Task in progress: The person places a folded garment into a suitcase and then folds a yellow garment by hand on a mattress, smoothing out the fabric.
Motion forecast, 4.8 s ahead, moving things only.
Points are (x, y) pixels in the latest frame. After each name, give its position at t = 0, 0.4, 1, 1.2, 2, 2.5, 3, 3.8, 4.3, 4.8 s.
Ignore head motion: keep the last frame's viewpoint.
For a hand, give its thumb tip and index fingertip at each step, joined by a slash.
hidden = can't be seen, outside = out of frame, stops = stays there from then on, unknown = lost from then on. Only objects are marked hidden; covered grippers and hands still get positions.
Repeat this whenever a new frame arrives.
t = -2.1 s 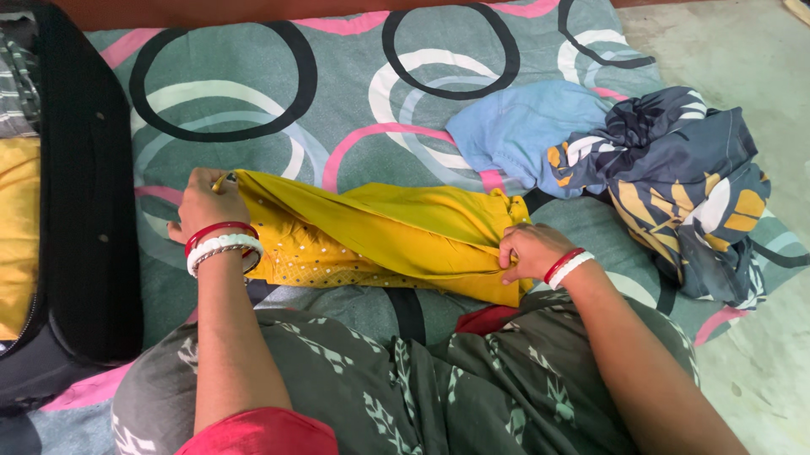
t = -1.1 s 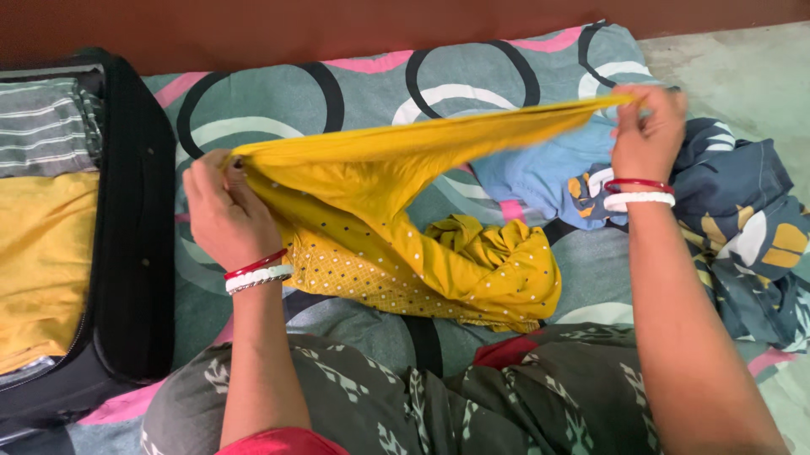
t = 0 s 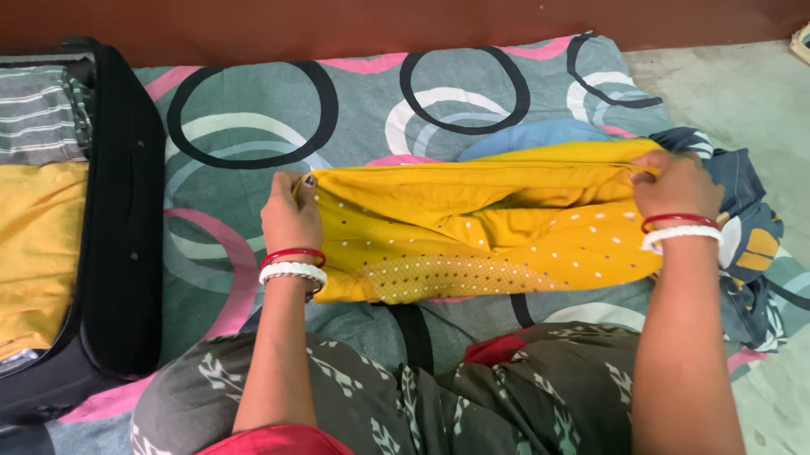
yellow dotted garment: (475, 234) (412, 226) (400, 247) (393, 248) (414, 242) (430, 241) (391, 247) (403, 249) (400, 249) (424, 246)
light blue garment: (538, 134) (538, 134) (538, 134) (538, 134) (538, 134) (538, 134) (538, 134) (538, 134) (531, 132) (556, 139)
left hand: (306, 179)/(301, 181) (211, 175)/(207, 182) (172, 186)/(172, 190) (152, 207)/(168, 198) (222, 185)/(226, 187) (299, 182)/(293, 185) (145, 205)/(144, 206) (152, 218)/(160, 205) (225, 188)/(227, 192) (269, 186)/(272, 194)
right hand: (635, 176)/(640, 165) (573, 153)/(570, 137) (495, 141)/(496, 114) (509, 249)/(536, 247) (483, 225)/(468, 187) (547, 198)/(547, 179) (470, 256)/(460, 243) (605, 204)/(619, 211) (507, 174)/(509, 171) (589, 88)/(587, 78)

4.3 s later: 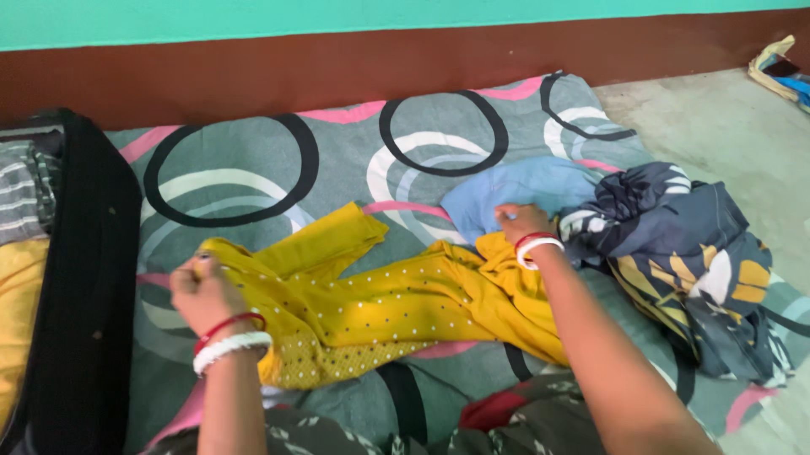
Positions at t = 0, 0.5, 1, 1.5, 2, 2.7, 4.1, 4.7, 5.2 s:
yellow dotted garment: (392, 303) (417, 300) (397, 300) (394, 296) (389, 302) (387, 286) (384, 311) (391, 306) (413, 308)
light blue garment: (516, 192) (541, 177) (504, 181) stops
left hand: (207, 254)/(209, 257) (252, 249)/(256, 257) (192, 258)/(196, 261) (187, 254)/(190, 260) (151, 277)/(151, 282) (150, 292)/(147, 297) (160, 325)/(158, 328) (171, 296)/(171, 296) (211, 262)/(204, 259)
right hand: (497, 216)/(498, 211) (570, 126)/(567, 117) (512, 253)/(521, 244) (493, 303)/(507, 292) (562, 220)/(574, 196) (519, 286)/(518, 280) (365, 255)/(354, 244) (408, 217)/(408, 209) (499, 189)/(482, 178)

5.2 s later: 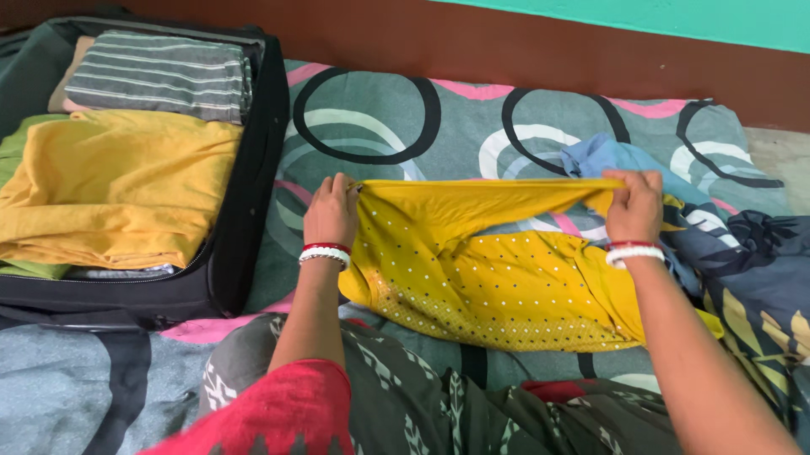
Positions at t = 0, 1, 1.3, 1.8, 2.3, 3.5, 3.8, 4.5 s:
yellow dotted garment: (506, 278) (505, 278) (511, 280) (506, 273) (507, 269) (538, 280) (540, 276) (512, 278)
left hand: (354, 188)/(349, 185) (347, 251)/(329, 251) (359, 287)/(335, 277) (324, 220)/(300, 228) (348, 205)/(338, 214) (451, 272)/(411, 260) (444, 271)/(427, 259) (419, 260)/(389, 256)
right hand: (619, 193)/(606, 178) (488, 303)/(495, 267) (472, 319)/(476, 281) (476, 308)/(481, 269) (469, 314)/(468, 277) (545, 261)/(564, 245) (532, 275)/(561, 249) (586, 296)/(599, 294)

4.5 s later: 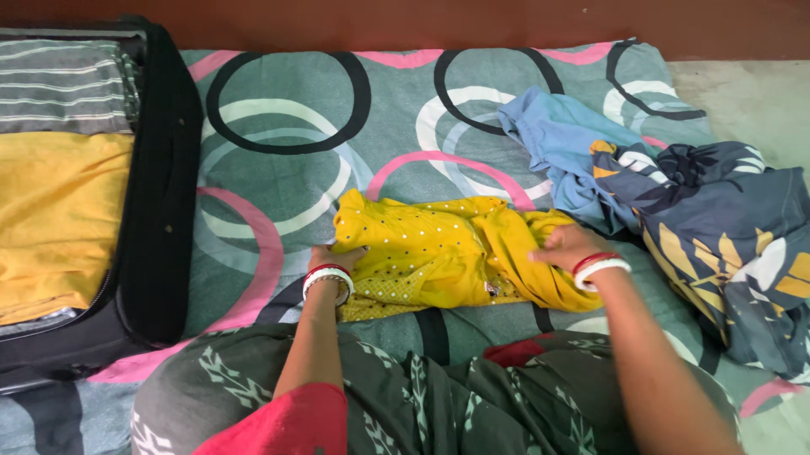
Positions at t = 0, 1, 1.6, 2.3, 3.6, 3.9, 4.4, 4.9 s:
yellow dotted garment: (462, 253) (462, 254) (474, 251) (493, 254) (523, 241) (507, 244) (503, 233) (516, 240)
left hand: (364, 249)/(334, 248) (436, 290)/(415, 246) (437, 288)/(415, 246) unknown
right hand: (535, 260)/(548, 255) (548, 270)/(553, 263) (646, 203)/(684, 194) (686, 231)/(693, 221) (761, 174)/(773, 170) (668, 190)/(664, 182) (450, 253)/(464, 255) (466, 239)/(476, 237)

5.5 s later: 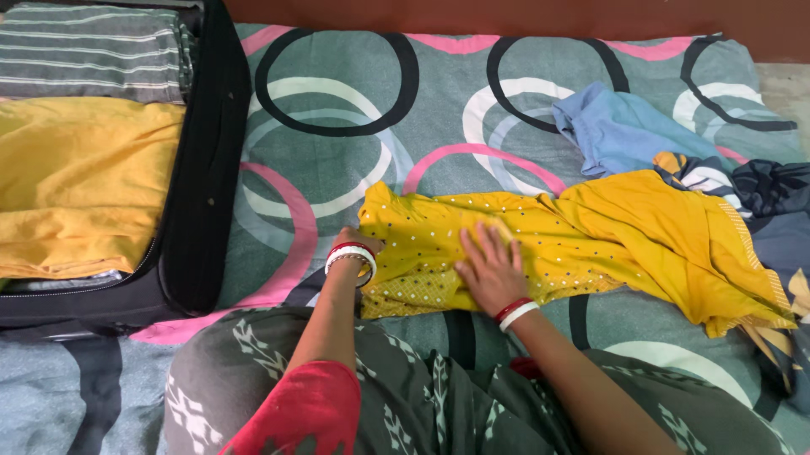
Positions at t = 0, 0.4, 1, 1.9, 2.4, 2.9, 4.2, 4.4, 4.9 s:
yellow dotted garment: (557, 246) (554, 249) (556, 256) (557, 248) (554, 246) (555, 255) (540, 251) stops
left hand: (381, 243)/(358, 238) (361, 230)/(329, 229) (365, 249)/(352, 249) (355, 212)/(351, 208) (360, 211)/(324, 225) (361, 260)/(344, 259) (474, 311)/(438, 249) stops
right hand: (457, 265)/(464, 229) (455, 266)/(463, 231) (373, 321)/(394, 297) (376, 332)/(366, 320) (428, 272)/(441, 236) (455, 283)/(467, 252) (544, 220)/(549, 195) (545, 213)/(545, 200) (469, 241)/(479, 238)

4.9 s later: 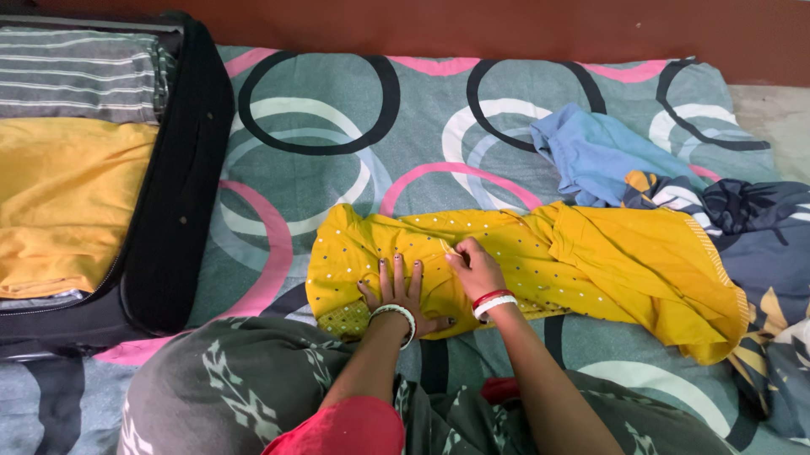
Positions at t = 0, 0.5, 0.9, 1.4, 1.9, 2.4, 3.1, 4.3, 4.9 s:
left hand: (450, 325)/(417, 263) (455, 323)/(419, 261) (455, 320)/(420, 259) (440, 324)/(435, 305) (451, 322)/(451, 299) (415, 268)/(401, 248) (338, 239)/(306, 234) (331, 215)/(298, 212) (332, 259)/(307, 246)
right hand: (449, 257)/(460, 253) (499, 243)/(500, 234) (458, 259)/(465, 254) (487, 307)/(496, 301) (499, 294)/(494, 283) (453, 262)/(476, 241) (413, 291)/(419, 257) (413, 291)/(417, 257) (422, 287)/(429, 253)

